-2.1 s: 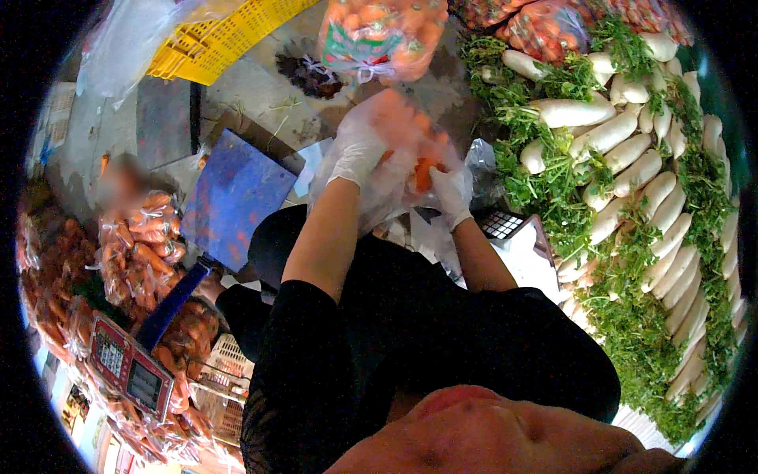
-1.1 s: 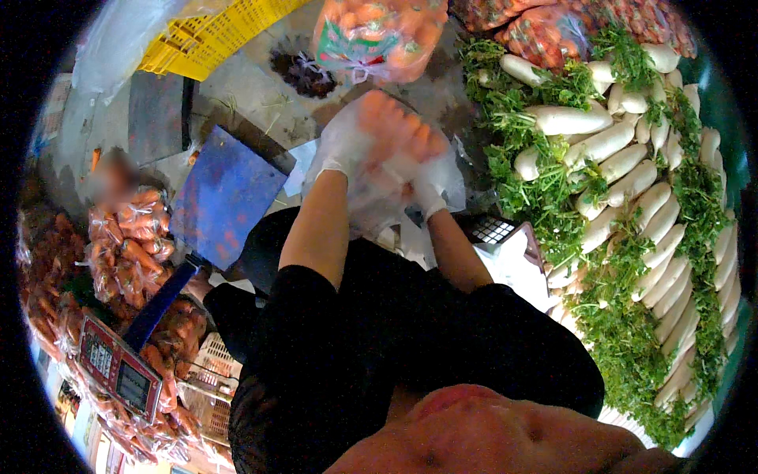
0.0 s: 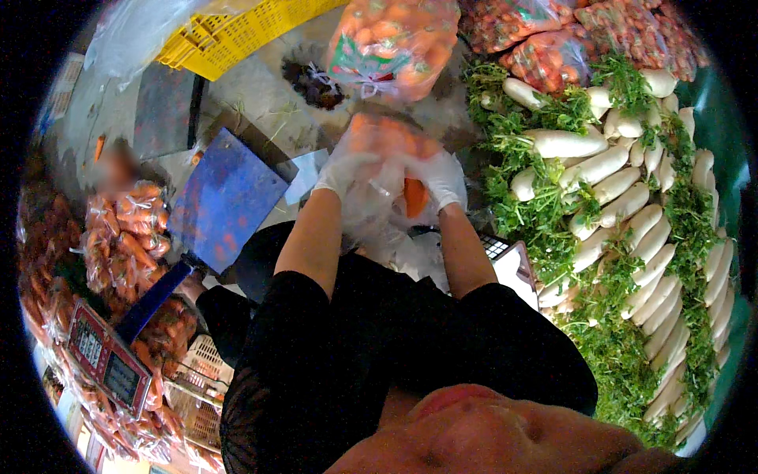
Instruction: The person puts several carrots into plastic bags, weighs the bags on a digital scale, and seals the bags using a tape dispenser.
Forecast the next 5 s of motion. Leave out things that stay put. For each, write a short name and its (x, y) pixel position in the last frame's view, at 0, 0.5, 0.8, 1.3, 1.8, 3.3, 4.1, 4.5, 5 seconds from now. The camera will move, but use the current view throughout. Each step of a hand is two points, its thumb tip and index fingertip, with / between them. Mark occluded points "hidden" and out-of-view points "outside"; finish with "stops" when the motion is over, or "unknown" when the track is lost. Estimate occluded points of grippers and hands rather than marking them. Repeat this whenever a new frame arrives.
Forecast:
large translucent plastic sack: (393, 164) (404, 152) (408, 145) (411, 161) stops
small clear plastic bag: (373, 204) (403, 214) (409, 208) (425, 249) (365, 277) (160, 287) (216, 210) (191, 210) (216, 214)
bunch of carrots: (397, 168) (410, 164) (420, 159) (446, 179) (333, 205) (255, 343) (203, 199) (210, 179) (223, 202)
left hand: (379, 153)/(374, 134) (417, 163)/(410, 146) (432, 161)/(422, 145) (465, 234)/(434, 180) (351, 302)/(294, 252) (108, 302)/(109, 296) (272, 354)/(279, 353) (138, 283)/(145, 287) (186, 265)/(189, 262)
right hand: (406, 161)/(425, 150) (435, 155)/(429, 152) (444, 145)/(431, 143) (475, 203)/(447, 193) (356, 243)/(322, 233) (246, 393)/(216, 380) (210, 197)/(185, 204) (202, 146)/(204, 144) (266, 194)/(258, 198)

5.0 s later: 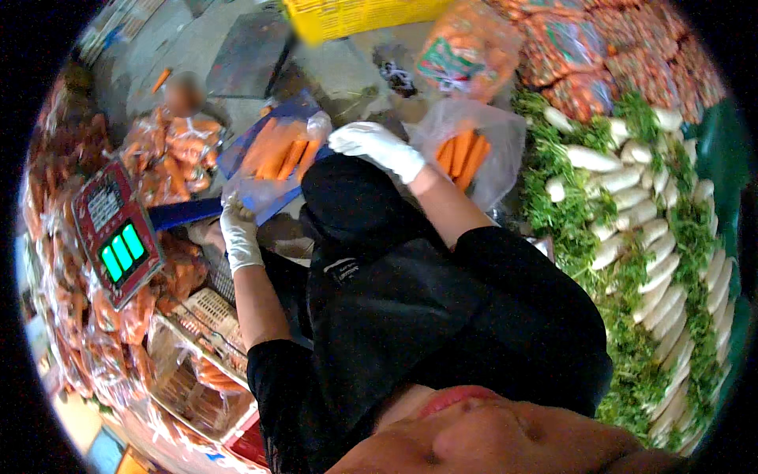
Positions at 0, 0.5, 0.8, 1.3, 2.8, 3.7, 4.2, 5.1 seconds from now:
large translucent plastic sack: (471, 148) (471, 148) (471, 148) (454, 155) (466, 130) (462, 162) (488, 159) (455, 191)
bunch of carrots: (462, 154) (453, 150) (464, 156) (450, 166) (444, 140) (488, 137) (485, 149) (452, 182)
left hand: (231, 193)/(234, 193) (290, 164)/(285, 158) (459, 167)/(456, 162) (456, 153)/(438, 148) (454, 156)/(445, 136) (495, 175)/(481, 137) (499, 172)/(480, 130) (478, 113)/(461, 105)
right hand: (350, 135)/(339, 139) (459, 151)/(468, 160) (460, 150)/(475, 158) (456, 155)/(467, 152) (464, 136)/(459, 128) (495, 178)/(492, 160) (474, 171)/(468, 149) (457, 165)/(445, 146)

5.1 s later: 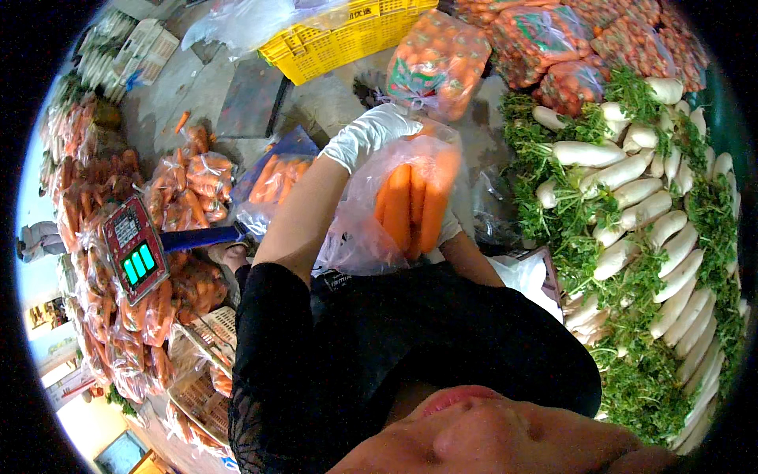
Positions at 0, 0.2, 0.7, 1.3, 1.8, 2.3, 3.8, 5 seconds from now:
large translucent plastic sack: (391, 207) (390, 189) (359, 187) (322, 136) (253, 1) hidden hidden hidden
small clear plastic bag: (272, 187) (272, 187) (272, 187) (272, 187) (272, 187) (276, 188) (251, 196) (252, 193)
bunch of carrots: (417, 199) (423, 187) (436, 176) (475, 127) (457, 166) (376, 153) (257, 205) (247, 200)
left hand: (426, 125)/(416, 121) (412, 106)/(402, 111) (335, 125)/(328, 136) (257, 95)/(267, 96) outside (270, 201)/(242, 212) (231, 212)/(238, 200) (246, 223)/(255, 212)
right hand: (416, 182)/(408, 165) (420, 180)/(412, 164) (424, 166)/(414, 152) (481, 114)/(471, 96) (472, 148)/(465, 127) (395, 138)/(380, 124) (276, 188)/(276, 211) (279, 167)/(269, 181)

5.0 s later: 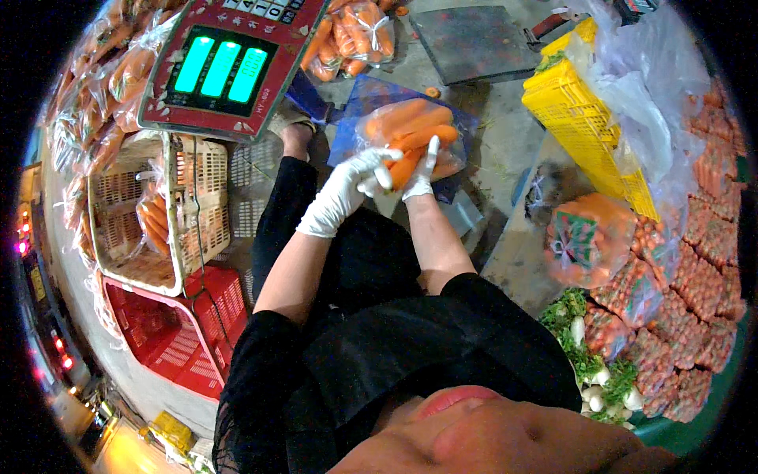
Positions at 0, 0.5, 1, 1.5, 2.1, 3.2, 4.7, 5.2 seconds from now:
small clear plastic bag: (409, 136) (390, 136) (393, 137) (385, 140) (392, 141) (392, 140) (408, 144) (402, 145)
bunch of carrots: (415, 154) (407, 151) (407, 153) (392, 156) (404, 144) stops
green-printed sack of carrots: (589, 241) (589, 241) (589, 241) (589, 241) (589, 241) (589, 241) (587, 238) (532, 273)
left hand: (377, 160)/(394, 160) (320, 128)/(334, 113) (337, 136)/(356, 124) (328, 132)/(345, 117) (313, 110)/(334, 96) (349, 140)/(361, 138) (360, 128)/(365, 126) (343, 126)/(351, 126)
right hand: (443, 138)/(412, 125) (424, 163)/(434, 153) (428, 141)/(448, 146) (425, 147)/(426, 136) (462, 150)/(478, 138) (433, 169)/(411, 175) (541, 248)/(543, 252) (573, 283)/(572, 284)

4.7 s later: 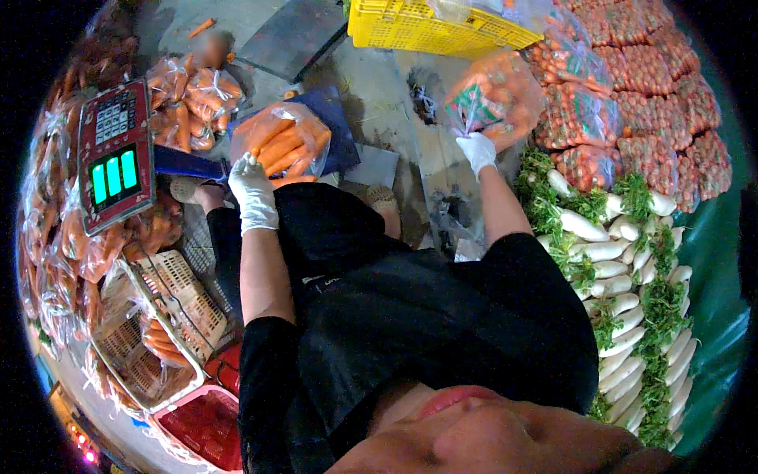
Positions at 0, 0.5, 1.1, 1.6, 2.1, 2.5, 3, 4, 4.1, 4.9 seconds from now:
green-printed sack of carrots: (494, 101) (465, 161) (470, 163) (470, 163) (470, 163) (470, 163) (470, 163) (463, 158) (465, 159) (461, 172)
yellow-handled knife: hidden hidden hidden (464, 243) (464, 243) (458, 236) (462, 237) (496, 251) (501, 247) (552, 216)
left hand: (242, 158)/(245, 155) (232, 167)/(237, 162) (227, 165)/(235, 160) (255, 162)/(246, 167) (290, 157)/(279, 148) (288, 153)/(273, 148) (335, 148)/(322, 138) (489, 171)/(485, 164) (491, 173)/(489, 168) (466, 192)/(458, 190)
right hand: (459, 138)/(468, 141) (504, 141)/(505, 143) (464, 245)/(467, 231) (485, 227)/(492, 210) (464, 248)/(462, 237) (455, 246)/(459, 246) (460, 249)/(461, 248) (490, 255)/(479, 254) (492, 255)/(479, 254) (539, 222)/(529, 217)

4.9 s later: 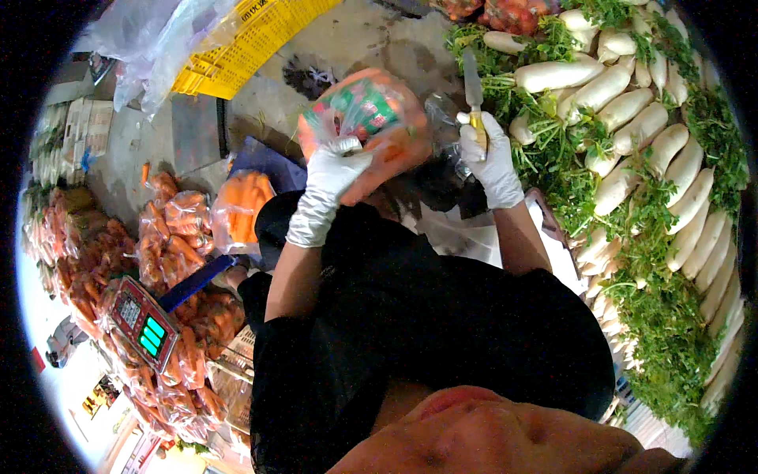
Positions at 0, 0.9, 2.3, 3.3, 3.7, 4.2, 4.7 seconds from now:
green-printed sack of carrots: (364, 130) (372, 135) (370, 135) (361, 142) (367, 139) (365, 138) (369, 146)
yellow-handled knife: (475, 104) (445, 204) (503, 110) (424, 194) (423, 193) (431, 162) (410, 94)
left hand: (367, 154)/(358, 158) (414, 161)/(413, 162) (416, 153)/(403, 151) (392, 125)/(387, 114) (409, 124)/(394, 117) (403, 106)/(392, 109) (346, 87)/(360, 82)
right hand: (484, 113)/(465, 117) (459, 209)/(442, 227) (515, 114)/(492, 120) (438, 194)/(428, 214) (439, 194)/(428, 214) (447, 162)/(435, 170) (386, 112)/(389, 112)

